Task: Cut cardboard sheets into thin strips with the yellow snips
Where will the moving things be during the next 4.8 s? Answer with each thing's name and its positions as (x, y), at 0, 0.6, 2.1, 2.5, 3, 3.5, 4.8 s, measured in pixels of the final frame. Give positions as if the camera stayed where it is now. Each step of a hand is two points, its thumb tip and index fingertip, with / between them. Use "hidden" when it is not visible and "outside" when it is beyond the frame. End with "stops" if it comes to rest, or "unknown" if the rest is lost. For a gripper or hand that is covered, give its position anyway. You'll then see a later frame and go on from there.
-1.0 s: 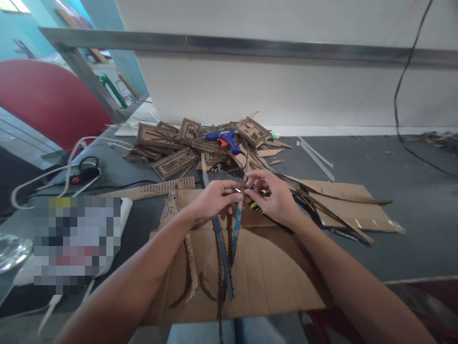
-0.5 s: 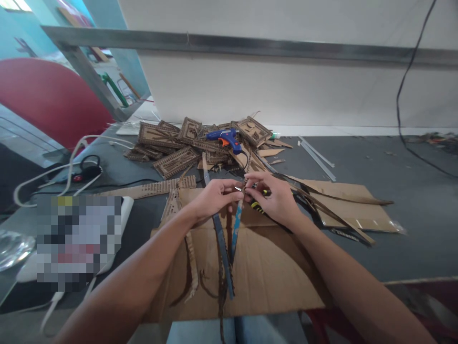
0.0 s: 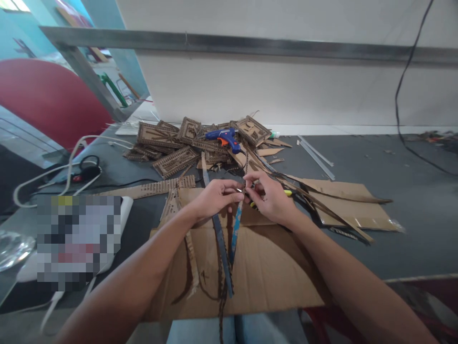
left hand: (249, 198)/(249, 193) (247, 198)/(246, 194) (248, 198)/(246, 194) (246, 194)/(243, 191) (244, 196)/(243, 192) (244, 197)/(244, 193) (244, 187)/(239, 194)
right hand: (248, 191)/(245, 182) (248, 193)/(248, 187) (247, 192)/(247, 188) (245, 190)/(248, 187) (243, 191)/(246, 191) (246, 191)/(247, 196) (242, 192)/(243, 197)

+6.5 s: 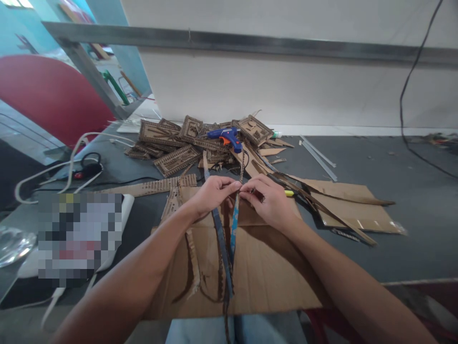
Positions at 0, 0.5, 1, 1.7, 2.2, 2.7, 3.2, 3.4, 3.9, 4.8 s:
thin cardboard strip with blue print: (235, 219) (239, 221) (243, 224) (242, 224) (241, 222) (242, 223) (246, 224) stops
left hand: (245, 184)/(239, 196) (247, 183)/(240, 195) (244, 179)/(240, 191) (244, 187)/(241, 190) (245, 187)/(239, 195) (246, 184)/(240, 191) (247, 182)/(242, 188) (246, 181)/(242, 187) (237, 172)/(236, 178) (246, 182)/(241, 184)

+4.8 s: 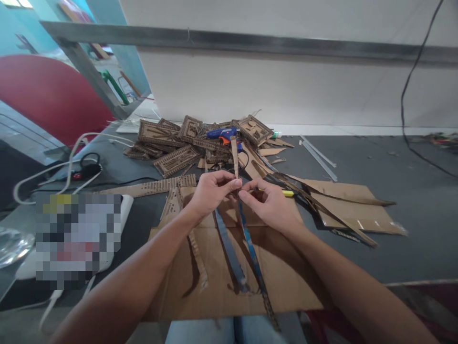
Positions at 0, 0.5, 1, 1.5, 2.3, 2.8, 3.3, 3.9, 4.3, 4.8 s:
left hand: (246, 183)/(240, 184) (244, 176)/(245, 176) (245, 185)/(246, 181) (245, 189)/(244, 187) (247, 190)/(246, 188) (246, 190)/(246, 187) (246, 190)/(245, 188) (246, 192)/(245, 190) stops
right hand: (239, 193)/(242, 196) (240, 188)/(248, 189) (242, 188)/(249, 188) (267, 176)/(266, 185) (265, 179)/(261, 191) (269, 176)/(264, 189) (266, 176)/(262, 190) (262, 182)/(258, 194) (252, 191)/(253, 201) (251, 190)/(250, 185)

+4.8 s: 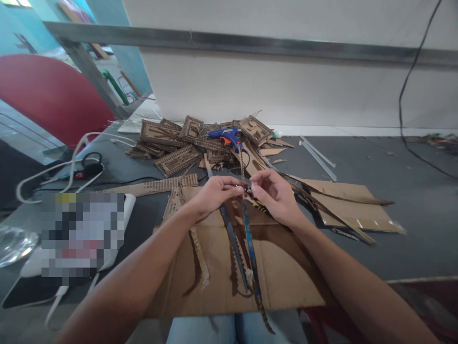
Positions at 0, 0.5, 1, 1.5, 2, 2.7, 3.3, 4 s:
left hand: (248, 191)/(246, 191) (248, 191)/(245, 191) (250, 191)/(246, 195) (246, 188)/(243, 190) (247, 189)/(243, 190) (247, 187)/(244, 190) (246, 185)/(245, 187) (244, 182)/(243, 183)
right hand: (253, 189)/(252, 184) (247, 192)/(245, 184) (246, 194)/(244, 184) (247, 194)/(247, 191) (245, 194)/(245, 193) (246, 196)/(242, 187) (247, 194)/(246, 191) (247, 190)/(246, 195)

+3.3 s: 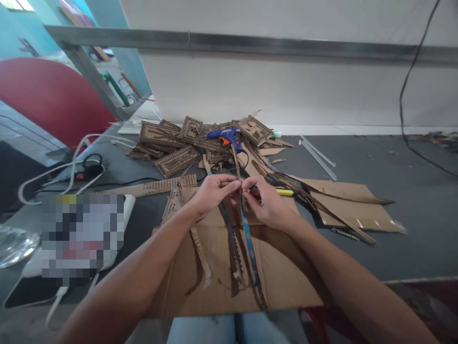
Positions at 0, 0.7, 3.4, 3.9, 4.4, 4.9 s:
thin cardboard strip with blue print: (246, 226) (248, 226) (238, 209) (235, 204) (242, 205) (257, 182)
left hand: (244, 185)/(244, 187) (243, 182)/(242, 183) (228, 167)/(229, 168) (232, 170)/(235, 170) (238, 177)/(235, 173) (250, 194)/(254, 202)
right hand: (245, 194)/(244, 191) (245, 191)/(245, 195) (333, 288)/(331, 283) (234, 186)/(238, 192) (239, 188)/(239, 188) (266, 161)/(265, 162)

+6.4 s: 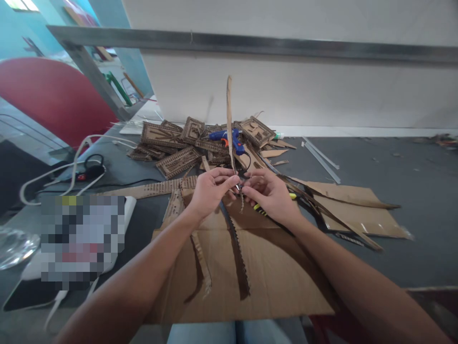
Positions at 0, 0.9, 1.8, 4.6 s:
thin cardboard strip with blue print: (231, 148) (240, 129) (260, 143) (255, 143)
left hand: (243, 178)/(236, 177) (249, 185)/(243, 185) (251, 194)/(246, 194) (250, 204)/(249, 201)
right hand: (242, 190)/(246, 180) (244, 186)/(246, 192) (259, 175)/(259, 180) (345, 317)/(334, 313)

